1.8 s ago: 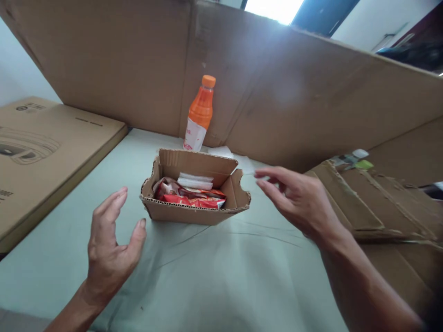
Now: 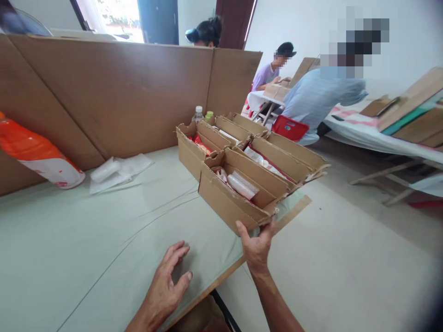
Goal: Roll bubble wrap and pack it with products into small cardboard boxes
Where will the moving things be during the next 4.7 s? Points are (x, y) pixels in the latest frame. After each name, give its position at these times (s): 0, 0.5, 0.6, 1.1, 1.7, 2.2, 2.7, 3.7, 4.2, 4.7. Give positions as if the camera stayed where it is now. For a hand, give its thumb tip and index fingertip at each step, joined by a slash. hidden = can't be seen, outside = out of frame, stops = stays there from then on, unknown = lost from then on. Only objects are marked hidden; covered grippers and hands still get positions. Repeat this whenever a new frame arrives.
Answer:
bubble wrap roll: (242, 185) (242, 185) (242, 185) (242, 185) (242, 185) (242, 185) (242, 185) (240, 181) (208, 232) (189, 246)
left hand: (189, 271)/(191, 251) (219, 228)/(209, 199) (227, 222)/(215, 195) (215, 242)/(220, 227) (226, 321)/(232, 295) (152, 213)/(156, 202) (129, 187)/(131, 182) unknown

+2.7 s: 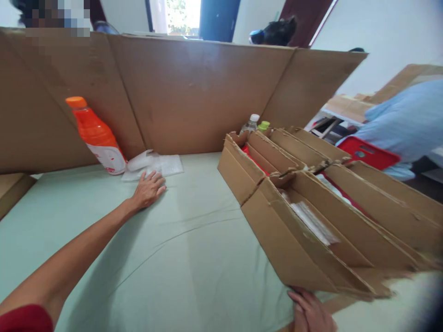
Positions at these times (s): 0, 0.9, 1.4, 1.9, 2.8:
bubble wrap roll: (313, 222) (304, 221) (276, 303) (226, 288) (168, 248)
bubble wrap roll: (333, 193) (333, 193) (333, 193) (332, 189) (189, 252)
right hand: (294, 302)/(285, 290) (305, 224)/(307, 226) outside (328, 197)/(333, 209) (373, 207)/(368, 210)

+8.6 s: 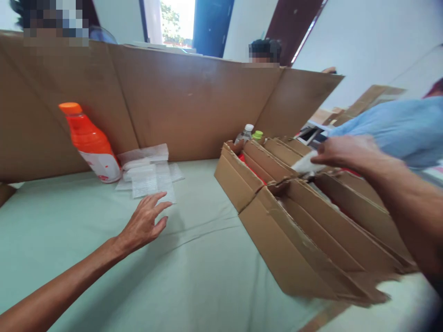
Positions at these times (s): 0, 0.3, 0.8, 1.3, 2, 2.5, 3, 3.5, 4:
small open cardboard box with red snack packets: (310, 243) (310, 243) (310, 243) (310, 243) (310, 243) (310, 243) (310, 243) (310, 243) (293, 229)
bubble wrap roll: (307, 163) (224, 192) (139, 182) (140, 171) hidden hidden hidden hidden hidden
bubble wrap roll: hidden hidden hidden hidden (194, 139) (159, 157) stops
left hand: (164, 215)/(172, 205) (210, 211)/(209, 173) (134, 195)/(137, 174) (145, 175)/(140, 164) (121, 204)/(116, 195) (121, 204)/(121, 196) (119, 204)/(121, 197) (120, 205)/(118, 200) (165, 319)/(172, 288)
right hand: (306, 149)/(325, 155) (243, 175)/(246, 179) (255, 178)/(257, 181) unknown

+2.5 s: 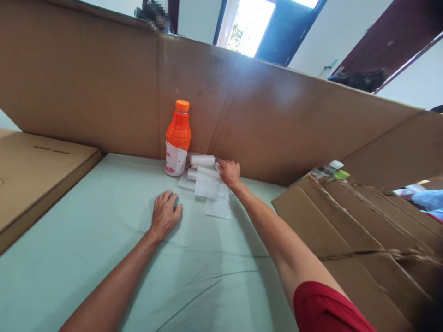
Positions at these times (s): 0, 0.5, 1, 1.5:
small open cardboard box with red snack packets: (363, 291) (363, 291) (363, 291) (379, 308)
left hand: (178, 205)/(178, 196) (177, 204)/(178, 197) (179, 206)/(175, 200) outside/(229, 331)
right hand: (219, 167)/(216, 165) (237, 187)/(232, 179) outside/(315, 324) outside

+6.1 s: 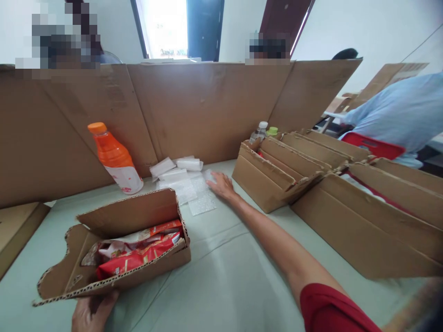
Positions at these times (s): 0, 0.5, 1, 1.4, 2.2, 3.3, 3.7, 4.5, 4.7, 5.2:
small open cardboard box with red snack packets: (123, 249) (126, 245) (128, 242) (130, 239) (128, 241) (118, 221) stops
bubble wrap strip: (202, 180) (189, 184) (159, 155) (216, 197) (223, 228) (223, 228) (223, 249) (226, 311) (227, 320) outside
right hand: (207, 182)/(209, 175) (193, 182)/(191, 180) (180, 148)/(180, 152) (228, 215)/(230, 216) (182, 258)/(181, 238) (226, 282)/(214, 267) (233, 288)/(224, 284) outside outside outside

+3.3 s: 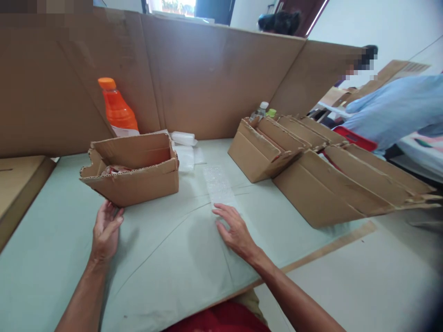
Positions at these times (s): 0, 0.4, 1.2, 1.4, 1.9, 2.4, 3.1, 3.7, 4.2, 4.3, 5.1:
small open cardboard box with red snack packets: (136, 171) (136, 171) (136, 171) (136, 171) (136, 171) (136, 171) (136, 171) (136, 171) (136, 171) (136, 171) (156, 204)
bubble wrap strip: (219, 187) (217, 201) (217, 236) (217, 239) (212, 253) (210, 264) (205, 241) (142, 156) stops
left hand: (123, 214)/(113, 199) (121, 224)/(102, 210) (202, 254)/(205, 234) (209, 270)/(211, 250) (200, 269)/(203, 251) (200, 278)/(184, 252) (175, 251)/(174, 226) (164, 225)/(172, 215) (160, 221)/(167, 211) (154, 218)/(160, 208) (136, 253)/(109, 239)
right hand: (218, 221)/(210, 211) (222, 225)/(216, 223) (226, 272)/(219, 263) (226, 270)/(217, 266) (223, 281)/(218, 270) (221, 271)/(215, 265) (212, 235)/(212, 234) (151, 150)/(153, 154) (157, 149)/(154, 153) (162, 140)/(159, 142) (188, 197)/(187, 189)

